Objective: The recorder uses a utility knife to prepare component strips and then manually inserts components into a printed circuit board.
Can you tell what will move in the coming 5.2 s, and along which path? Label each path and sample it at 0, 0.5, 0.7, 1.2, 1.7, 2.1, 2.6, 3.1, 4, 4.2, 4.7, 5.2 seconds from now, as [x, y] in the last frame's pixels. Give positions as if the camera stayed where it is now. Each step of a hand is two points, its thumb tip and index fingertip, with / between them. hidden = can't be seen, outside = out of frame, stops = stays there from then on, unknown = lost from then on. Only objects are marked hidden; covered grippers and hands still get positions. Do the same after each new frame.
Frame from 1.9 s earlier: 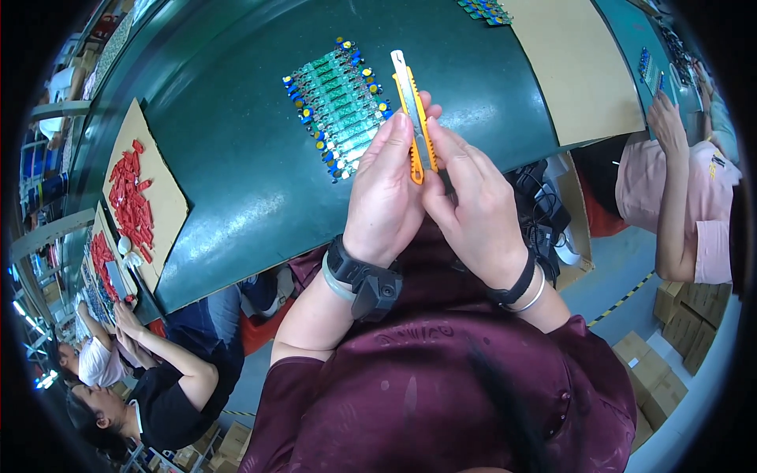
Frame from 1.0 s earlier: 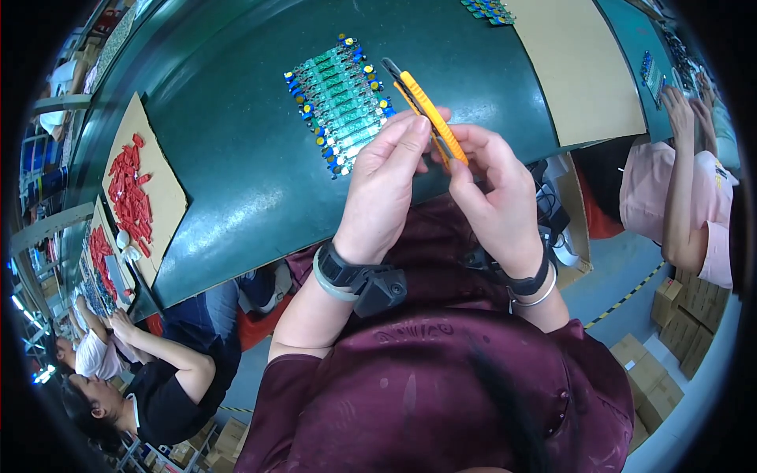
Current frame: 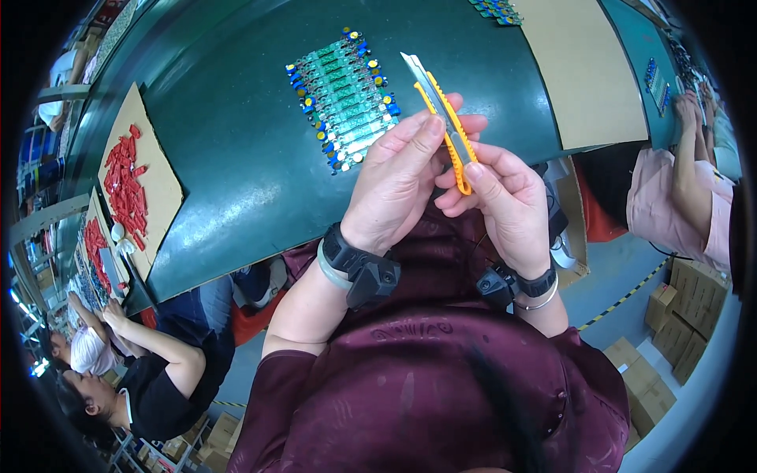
yellow utility knife: [442, 122] [577, 82] [601, 75] [599, 70] [598, 71] [604, 62] hidden hidden hidden hidden hidden hidden
left hand: [432, 113]/[456, 100] [452, 124]/[470, 105] [397, 154]/[424, 132] [324, 179]/[352, 160] [324, 178]/[351, 162] [300, 176]/[322, 161] [293, 174]/[311, 165] [302, 146]/[313, 143] [347, 152]/[343, 147] stops
right hand: [476, 164]/[455, 141] [592, 107]/[579, 102] [614, 90]/[604, 90] [611, 82]/[601, 82] [610, 83]/[601, 85] [613, 76]/[618, 72] [416, 156]/[419, 154] [348, 167]/[360, 153] [367, 142]/[364, 130] [363, 142]/[360, 131] [363, 141]/[360, 130] [368, 146]/[366, 137]

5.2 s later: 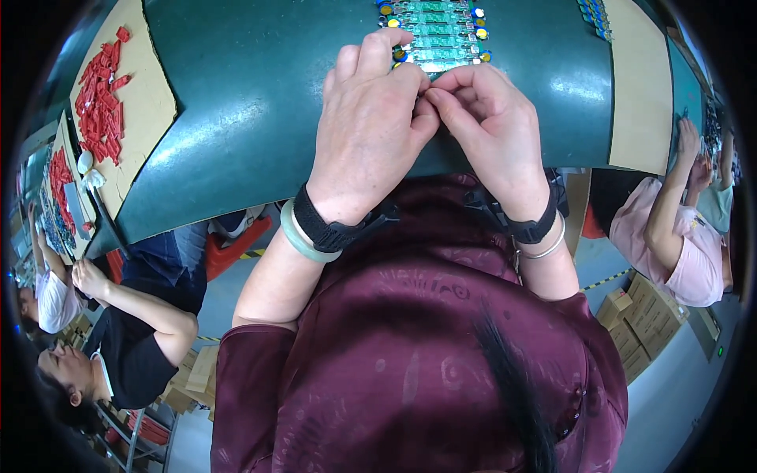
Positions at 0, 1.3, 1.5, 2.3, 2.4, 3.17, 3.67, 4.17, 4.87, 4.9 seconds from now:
left hand: [421, 98]/[413, 90] [392, 74]/[417, 47] [390, 74]/[415, 43] [393, 77]/[413, 52] [399, 80]/[416, 57] [416, 88]/[418, 72] [414, 89]/[413, 70] [413, 88]/[412, 76] [393, 66]/[420, 38] [392, 66]/[419, 37]
right hand: [444, 97]/[444, 86] [441, 89]/[446, 83] [442, 88]/[446, 84] [420, 96]/[429, 82] [429, 90]/[438, 78] [437, 78]/[434, 66] [440, 79]/[435, 64] [443, 84]/[443, 72] [439, 78]/[443, 73] [439, 78]/[443, 72]

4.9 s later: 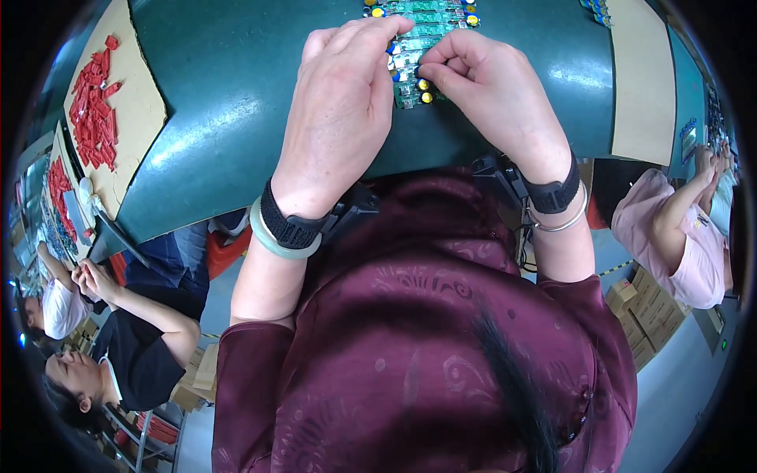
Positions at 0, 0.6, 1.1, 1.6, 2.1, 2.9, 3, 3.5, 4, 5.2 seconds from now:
left hand: [381, 57]/[407, 26] [377, 47]/[411, 8] [392, 66]/[403, 43] [403, 67]/[404, 53] [410, 65]/[408, 47] [390, 45]/[414, 18] [386, 36]/[417, 4] [378, 34]/outside [363, 38]/[399, 5] [363, 59]/[394, 46]
right hand: [432, 67]/[436, 61] [406, 78]/[412, 58] [431, 61]/[430, 47] [425, 61]/[422, 49] [427, 56]/[421, 44] [431, 56]/[433, 49] [430, 56]/[433, 49] [425, 51]/[431, 49] [406, 77]/[424, 68] [420, 70]/[427, 55]

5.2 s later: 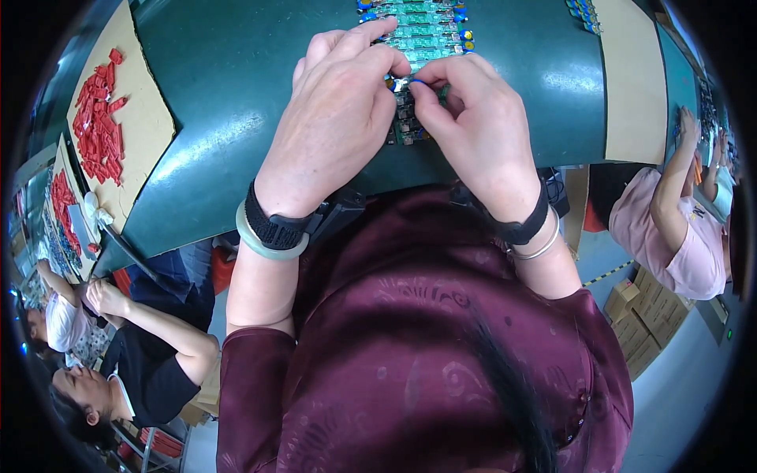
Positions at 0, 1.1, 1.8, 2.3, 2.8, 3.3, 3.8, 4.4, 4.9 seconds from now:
left hand: [369, 79]/[398, 65] [404, 89]/[394, 80] [402, 88]/[392, 77] [404, 87]/[394, 78] [392, 85]/[402, 67] [376, 53]/[402, 23] [370, 49]/[402, 8] [390, 72]/[396, 54] [400, 73]/[401, 58]
right hand: [423, 89]/[429, 74] [428, 84]/[422, 71] [427, 84]/[421, 70] [431, 84]/[432, 74] [430, 79]/[431, 72] [427, 75]/[432, 71] [405, 93]/[405, 72] [424, 70]/[423, 55] [419, 67]/[414, 54]

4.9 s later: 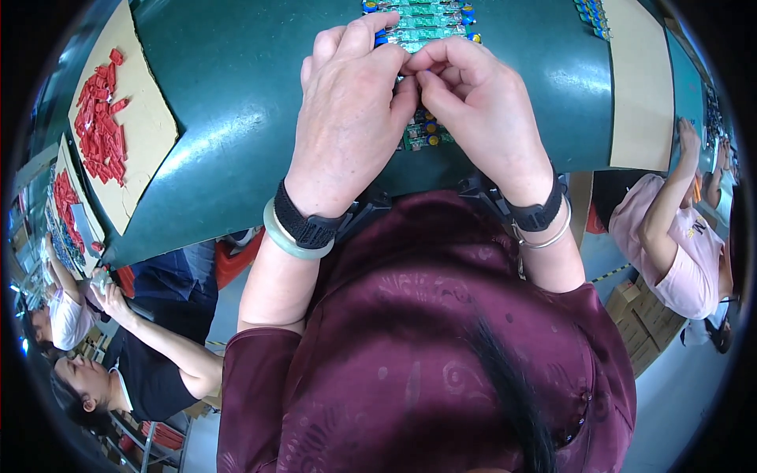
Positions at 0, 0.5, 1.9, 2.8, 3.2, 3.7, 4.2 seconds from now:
green circuit board panel with blue and yellow components: [426, 71] [426, 71] [427, 71] [428, 93] stops
left hand: [407, 79]/[408, 63] [413, 79]/[411, 63] [385, 54]/[419, 19] [365, 54]/[405, 18] [368, 72]/[401, 46] [419, 91]/[422, 73] [415, 95]/[418, 76]
right hand: [426, 73]/[421, 59] [432, 73]/[425, 59] [431, 68]/[434, 63] [408, 96]/[407, 83] [418, 98]/[410, 83] [429, 82]/[431, 66] [434, 88]/[430, 74]

